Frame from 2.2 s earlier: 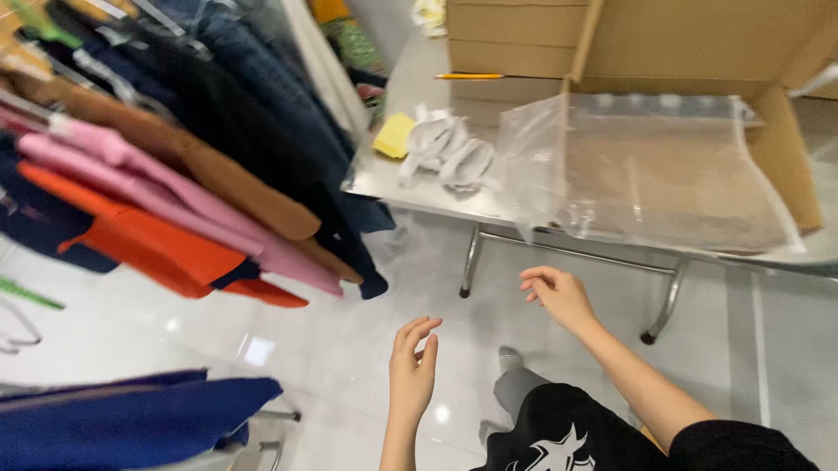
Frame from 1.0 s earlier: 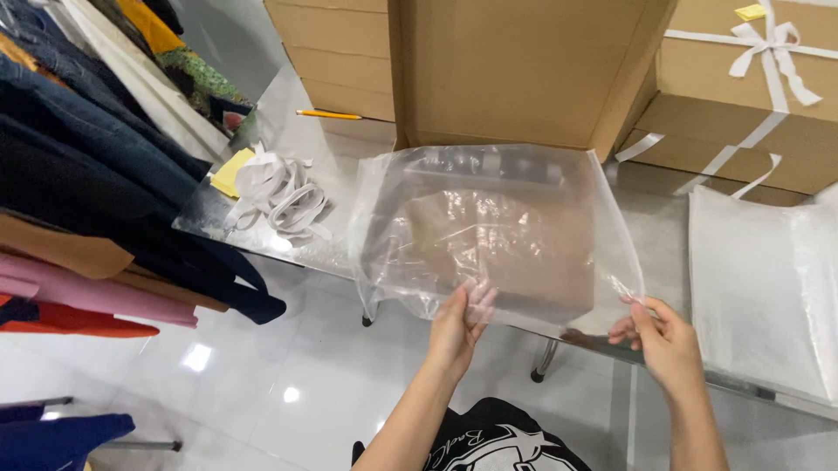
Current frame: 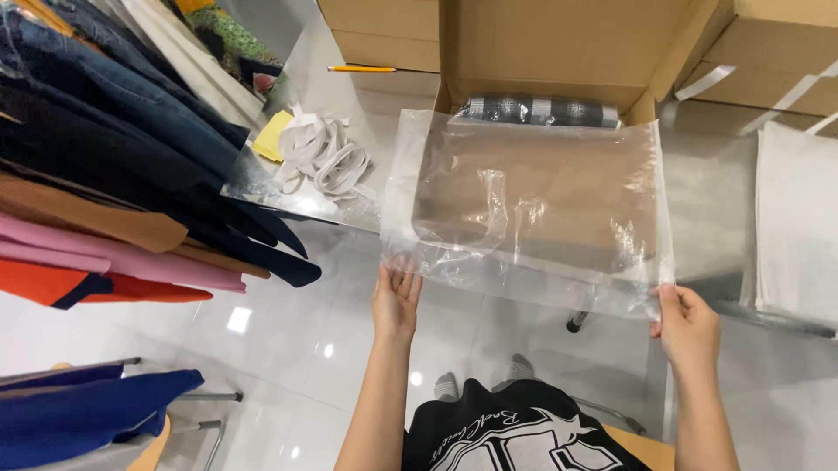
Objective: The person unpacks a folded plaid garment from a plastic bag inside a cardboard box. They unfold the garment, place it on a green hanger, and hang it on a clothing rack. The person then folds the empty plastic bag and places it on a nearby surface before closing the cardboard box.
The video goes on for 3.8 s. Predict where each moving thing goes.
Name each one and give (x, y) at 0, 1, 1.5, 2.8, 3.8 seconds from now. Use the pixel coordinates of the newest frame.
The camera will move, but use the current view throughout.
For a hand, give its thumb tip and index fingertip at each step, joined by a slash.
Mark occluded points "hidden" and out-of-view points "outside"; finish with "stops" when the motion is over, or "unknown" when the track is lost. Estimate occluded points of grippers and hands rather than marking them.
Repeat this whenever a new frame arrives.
clear plastic zip bag: (526, 209) (497, 252) (502, 259) (542, 193) (531, 218)
left hand: (380, 268)/(395, 259) (361, 266)/(368, 269) (374, 244)/(373, 253) (417, 119)/(422, 115) (436, 233)/(441, 253)
right hand: (666, 287)/(649, 296) (656, 308)/(640, 307) (662, 305)/(655, 298) (692, 221)/(681, 228) (653, 277)/(646, 281)

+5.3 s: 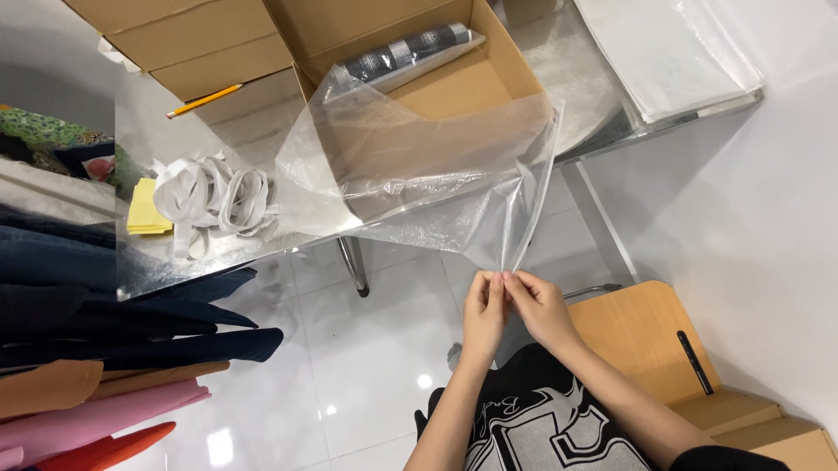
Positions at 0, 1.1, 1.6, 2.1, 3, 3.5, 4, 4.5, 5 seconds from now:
clear plastic zip bag: (432, 177) (439, 174) (491, 161) (535, 103) (445, 121) (436, 191) (479, 238) (455, 199) (498, 217)
left hand: (497, 274)/(509, 285) (464, 281)/(468, 299) (518, 237)/(521, 251) (487, 68)/(480, 56) (381, 50)/(382, 64) (327, 147)/(337, 154) (330, 215)/(325, 233) (262, 185)/(278, 164) (390, 233)/(387, 222)
right hand: (506, 275)/(507, 300) (607, 113)/(585, 127) (633, 149)/(622, 134) (661, 49)/(647, 34) (578, 137)/(566, 154) (523, 190)/(520, 189) (618, 162)/(613, 162) (623, 113)/(611, 91) (581, 166)/(584, 150)

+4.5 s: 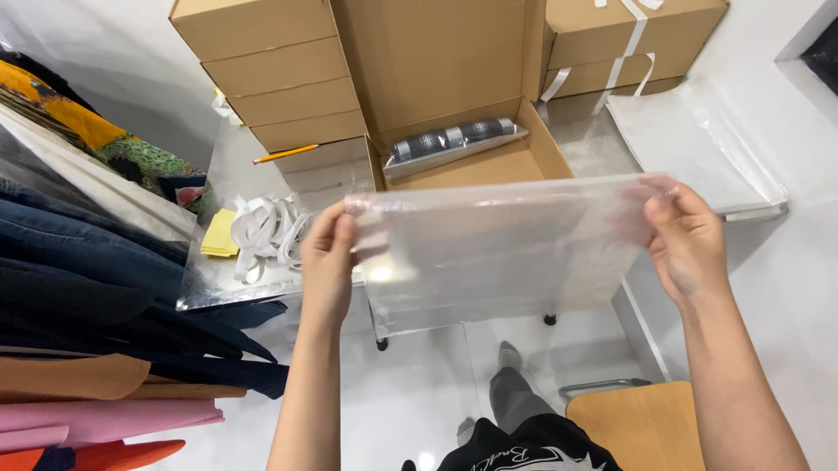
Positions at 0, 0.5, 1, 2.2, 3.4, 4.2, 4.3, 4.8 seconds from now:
clear plastic zip bag: (500, 251) (533, 279) (551, 275) (688, 153) (686, 152) (693, 154) stops
left hand: (349, 217)/(362, 204) (436, 276)/(432, 268) (445, 269)/(441, 263) (652, 144)/(632, 149) (731, 166)/(744, 157) (702, 120)/(705, 105) (694, 118)/(693, 109) (652, 123)/(651, 110)
right hand: (650, 200)/(640, 182) (613, 243)/(616, 230) (651, 250)/(652, 246) (765, 190)/(768, 187) (706, 182)/(737, 167) (689, 162)/(730, 166) stops

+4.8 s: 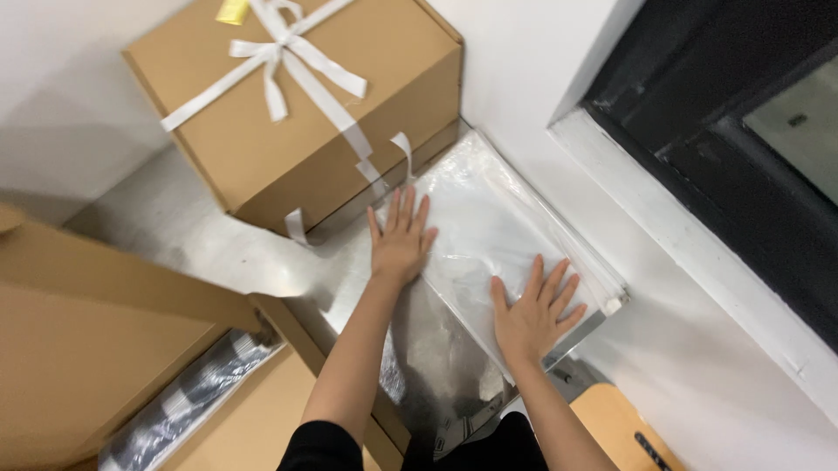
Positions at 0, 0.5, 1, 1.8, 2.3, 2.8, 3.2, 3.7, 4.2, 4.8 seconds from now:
clear plastic zip bag: (186, 403) (186, 403) (218, 389) (195, 429) outside outside outside outside outside outside
black and white plaid garment: (181, 399) (181, 399) (216, 389) (168, 409) outside outside outside outside outside outside
left hand: (435, 228)/(428, 199) (216, 442)/(223, 422) outside (137, 469)/(160, 465) outside outside outside outside outside outside
right hand: (496, 282)/(540, 261) (385, 302)/(387, 279) (287, 362)/(259, 314) (269, 381)/(286, 342) outside/(318, 447) outside outside outside outside outside

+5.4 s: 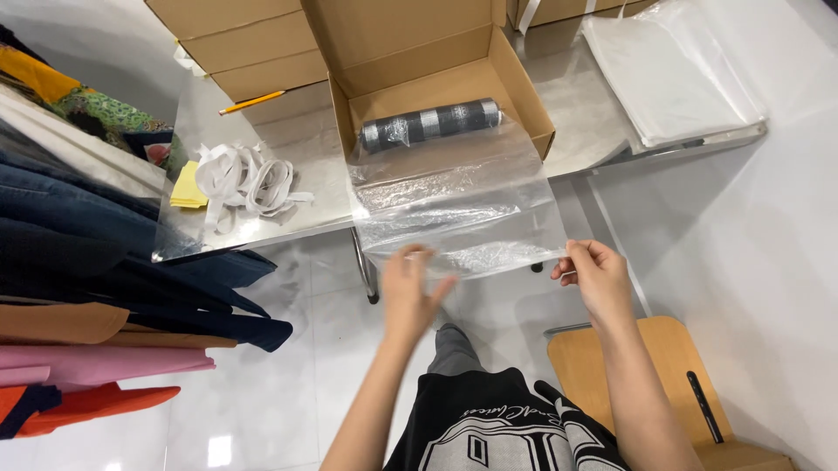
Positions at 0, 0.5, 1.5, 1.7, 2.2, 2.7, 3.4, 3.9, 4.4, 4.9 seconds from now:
clear plastic zip bag: (453, 196) (451, 204) (463, 202) (461, 200) (467, 192) (475, 177) (499, 205) (512, 196) (504, 81) (508, 107)
black and white plaid garment: (431, 124) (431, 124) (431, 124) (431, 124) (431, 124) (431, 124) (435, 123) (440, 114) (392, 30) (395, 63)
left hand: (452, 275)/(433, 252) (477, 276)/(467, 275) (411, 278)/(423, 279) (379, 277)/(393, 267) (373, 244)/(387, 200) (384, 214)/(389, 139) (309, 72)/(323, 55) (309, 71)/(322, 59) (336, 43)/(329, 24) (367, 60)/(370, 77)
right hand: (569, 244)/(564, 258) (571, 244)/(565, 257) (589, 240)/(582, 250) (585, 239)/(578, 251) (432, 246)/(429, 216) (425, 185)/(424, 147) (412, 147)/(397, 130) (425, 143)/(406, 109) (376, 11)/outside (385, 15)/(402, 33)

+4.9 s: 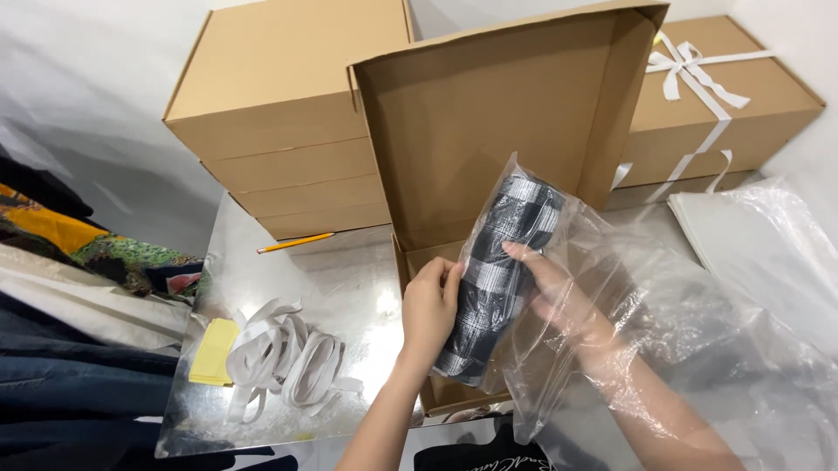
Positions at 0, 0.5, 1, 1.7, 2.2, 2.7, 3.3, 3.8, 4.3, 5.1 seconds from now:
clear plastic zip bag: (615, 314) (592, 329) (570, 316) (483, 293) (489, 301) stops
black and white plaid garment: (498, 277) (508, 286) (522, 272) (713, 342) (699, 363) outside outside outside outside outside
left hand: (461, 264)/(460, 279) (425, 261)/(424, 270) (401, 261)/(403, 268) (333, 267)/(338, 275) (392, 284)/(377, 263) outside/(658, 465) outside outside outside outside
right hand: (497, 232)/(500, 231) (502, 242)/(514, 236) (515, 245)/(510, 236) (677, 318)/(675, 283) (679, 322)/(711, 297) outside/(645, 398) outside outside outside outside

